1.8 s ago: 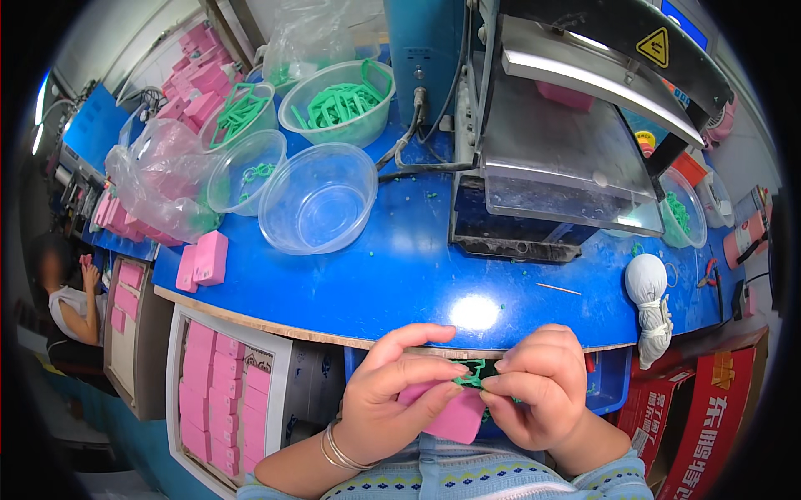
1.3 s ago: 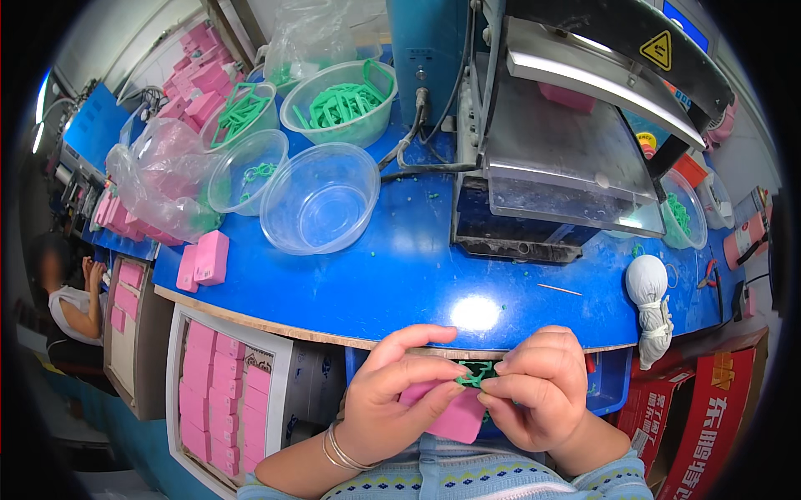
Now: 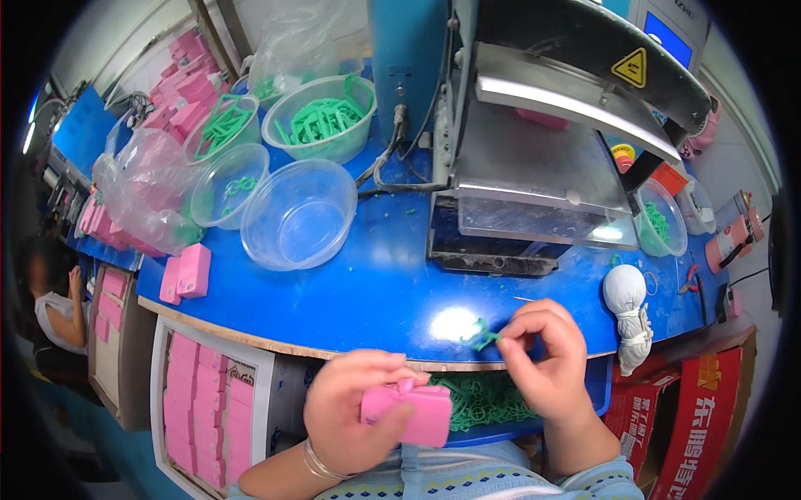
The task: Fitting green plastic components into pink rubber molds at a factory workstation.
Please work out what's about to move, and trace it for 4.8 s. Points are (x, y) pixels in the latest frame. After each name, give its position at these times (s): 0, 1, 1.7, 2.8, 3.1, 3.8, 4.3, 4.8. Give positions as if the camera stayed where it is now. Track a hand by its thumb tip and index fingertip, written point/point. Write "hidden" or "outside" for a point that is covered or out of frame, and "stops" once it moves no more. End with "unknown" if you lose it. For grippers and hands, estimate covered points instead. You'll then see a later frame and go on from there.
small green plastic piece: (479, 336) (567, 289) stops
pink rubber mold: (408, 414) (439, 419) (430, 464) (444, 415) (398, 394) (415, 411) (455, 408) (454, 410)
left hand: (421, 407)/(400, 388) (373, 386)/(434, 351) (448, 417)/(430, 376) (446, 457)/(462, 378) (341, 339)/(398, 340) (365, 355)/(403, 361) (449, 407)/(429, 352) (436, 397)/(427, 373)
right hand: (502, 341)/(509, 338) (454, 404)/(452, 395) (435, 447)/(399, 423) (453, 445)/(412, 381) (425, 428)/(427, 388) (423, 404)/(429, 382) (455, 382)/(444, 368) (455, 395)/(446, 379)

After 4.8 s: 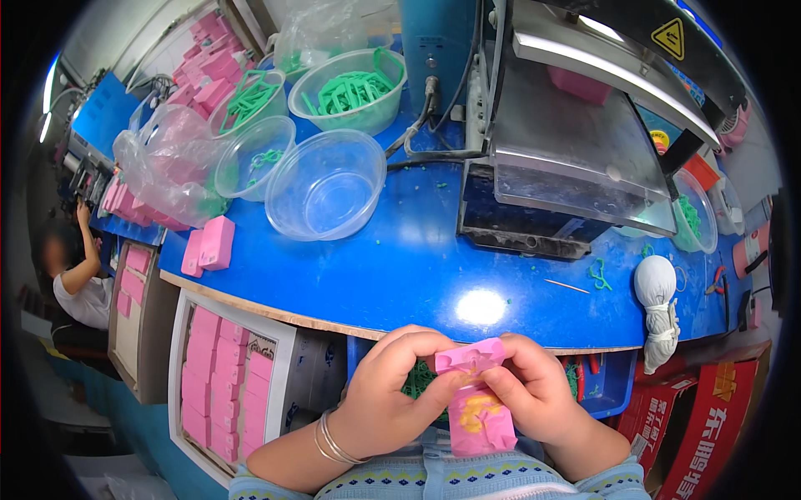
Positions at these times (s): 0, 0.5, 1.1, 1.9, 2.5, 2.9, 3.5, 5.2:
pink rubber mold: (476, 395) (466, 402) (462, 395) (452, 384) (468, 385) (468, 391) (463, 377) (273, 348)
clear plastic plate: (579, 160) (579, 160) (579, 160) (579, 160) (579, 160) (579, 160) (579, 160) (470, 347)
left hand: (459, 380)/(452, 354) (442, 368)/(451, 352) (454, 373)/(445, 349) (454, 368)/(467, 347) (466, 377)/(472, 354) (467, 384)/(484, 351) (455, 368)/(466, 343) (319, 372)/(254, 336)
right hand: (479, 379)/(471, 361) (471, 391)/(469, 369) (469, 384)/(469, 361) (469, 390)/(463, 340) (480, 377)/(472, 338) (485, 365)/(476, 348) (480, 382)/(476, 349) (516, 390)/(484, 350)

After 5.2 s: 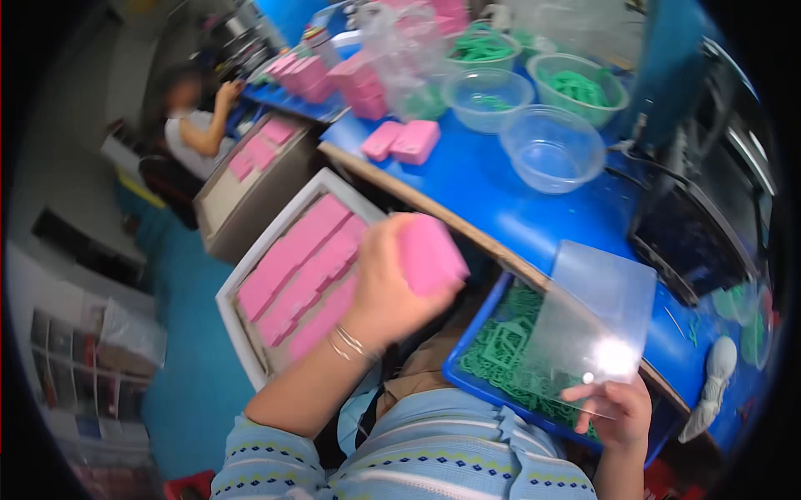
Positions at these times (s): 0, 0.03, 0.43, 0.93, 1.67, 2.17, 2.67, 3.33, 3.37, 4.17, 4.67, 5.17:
pink rubber mold: (428, 254) (388, 247) (243, 336) (224, 332) (578, 351) (593, 306) (753, 245) (733, 180) (730, 177) (729, 176) (729, 175) hidden
clear plastic plate: (592, 327) (584, 325) (570, 317) (568, 309) (551, 360) (568, 343) (706, 313) (714, 230) (714, 226) (713, 230) (713, 230) (701, 231)
left hand: (452, 298)/(421, 233) (407, 280)/(366, 228) (257, 345)/(230, 323) (245, 343)/(218, 323) (557, 381)/(586, 355) (578, 358)/(592, 302) (528, 318)/(543, 266) (523, 309)/(545, 260) (522, 309)/(544, 261) (523, 311)/(541, 260) (524, 308)/(543, 260) (518, 311)/(537, 261)
right hand: (605, 384)/(588, 343) (605, 381)/(588, 344) (597, 371)/(582, 347) (598, 359)/(583, 335) (543, 419)/(529, 397) (564, 411)/(553, 369) (701, 429)/(692, 344) (749, 303)/(727, 261) (749, 300)/(729, 262) unknown

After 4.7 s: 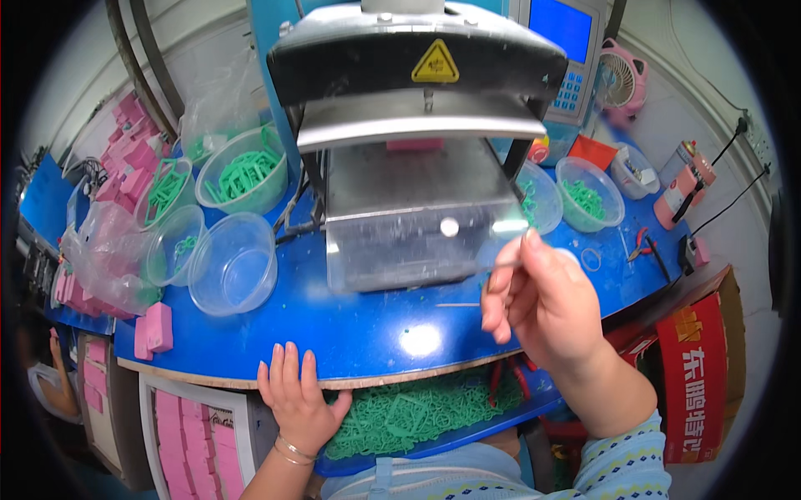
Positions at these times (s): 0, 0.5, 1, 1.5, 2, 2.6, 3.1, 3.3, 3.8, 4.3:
clear plastic plate: (419, 219) (415, 233) (412, 224) (401, 221) (397, 219) (423, 207) stops
pink rubber mold: hidden hidden hidden hidden hidden (229, 435) (220, 425) (312, 437) (372, 399) (378, 410)
left hand: (337, 387)/(308, 352) (335, 393)/(303, 357) (336, 389)/(303, 354) (335, 391)/(304, 357) (333, 392)/(304, 361) (215, 430)/(210, 431) (240, 430)/(220, 412) (340, 439)/(322, 408) (386, 423)/(362, 374) (380, 457)/(366, 369)
right hand: (536, 229)/(495, 280) (503, 220)/(474, 265) (495, 213)/(469, 270) (476, 201)/(454, 257) (459, 187)/(461, 253) (521, 246)/(514, 309) (410, 403)/(415, 404) (354, 460)/(355, 430) (386, 414)/(384, 399) (429, 383)/(403, 398)

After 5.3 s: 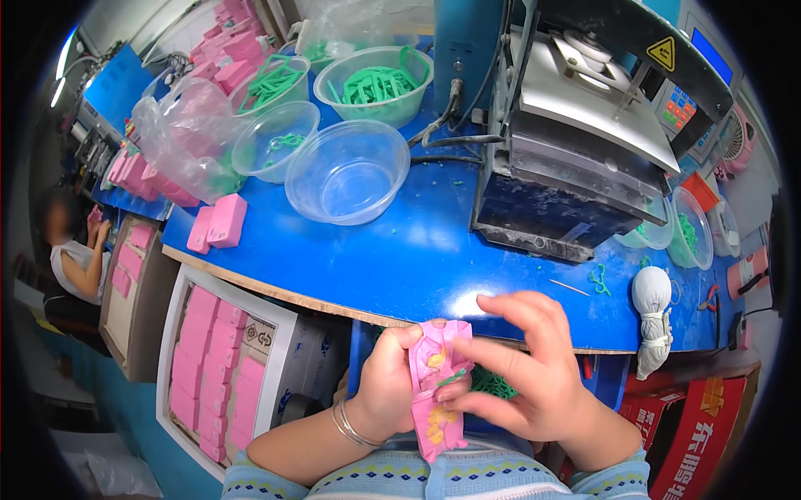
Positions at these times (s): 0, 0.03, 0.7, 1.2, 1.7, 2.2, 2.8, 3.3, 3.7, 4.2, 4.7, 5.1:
pink rubber mold: (438, 387) (440, 387) (445, 387) (451, 394) (454, 387) (448, 394) (439, 387) (436, 423) (438, 400) (408, 360) (420, 359) (429, 364)
small green plastic piece: (452, 377) (453, 377) (452, 376) (464, 371) (474, 367) (460, 377) (504, 389) (476, 367) (471, 375) (477, 370) (462, 370) (475, 376)
left hand: (412, 326)/(468, 336) (413, 326)/(469, 337) (417, 327)/(466, 329) (481, 386)/(486, 353) (462, 355)/(484, 338) (390, 312)/(482, 317) (375, 301)/(464, 299) (469, 380)/(473, 366) (471, 387)/(464, 375) (464, 388)/(467, 373) (455, 382)/(459, 364) (462, 386)/(474, 358)
right hand: (465, 401)/(470, 335) (469, 396)/(472, 340) (496, 378)/(503, 354) (482, 378)/(485, 365) (487, 372)/(500, 336) (484, 381)/(487, 369) (530, 389)/(543, 378) (494, 371)/(502, 360) (491, 372)/(505, 363) (489, 371)/(500, 365) (495, 366)/(501, 360) (487, 384)/(493, 365)

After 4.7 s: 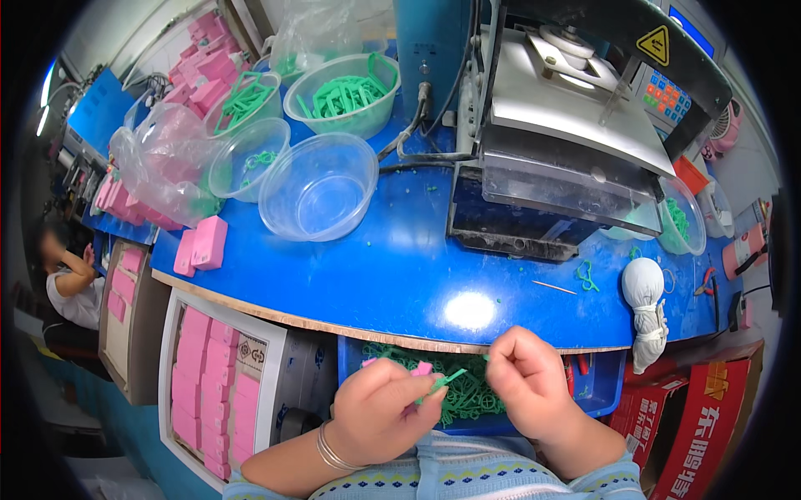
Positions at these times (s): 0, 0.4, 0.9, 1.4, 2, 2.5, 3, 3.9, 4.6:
pink rubber mold: (400, 371) (410, 377) (421, 383) (401, 412) (458, 404) (445, 392) (445, 391) (453, 413) (461, 413)
small green plastic piece: (444, 380) (457, 386) (504, 371) hidden hidden hidden hidden hidden hidden
left hand: (438, 392)/(440, 375) (446, 396)/(454, 368) (425, 381)/(427, 362) (321, 315)/(386, 341) (454, 388)/(461, 357) (444, 381)/(450, 349) (447, 381)/(451, 351) (458, 407)/(467, 378) (443, 401)/(446, 372)
right hand: (478, 375)/(484, 367) (469, 394)/(473, 375) (529, 374)/(537, 369) (488, 422)/(474, 379) (465, 388)/(481, 357) (463, 384)/(478, 362) (468, 379)/(479, 367) (467, 397)/(460, 364) (473, 402)/(468, 384)

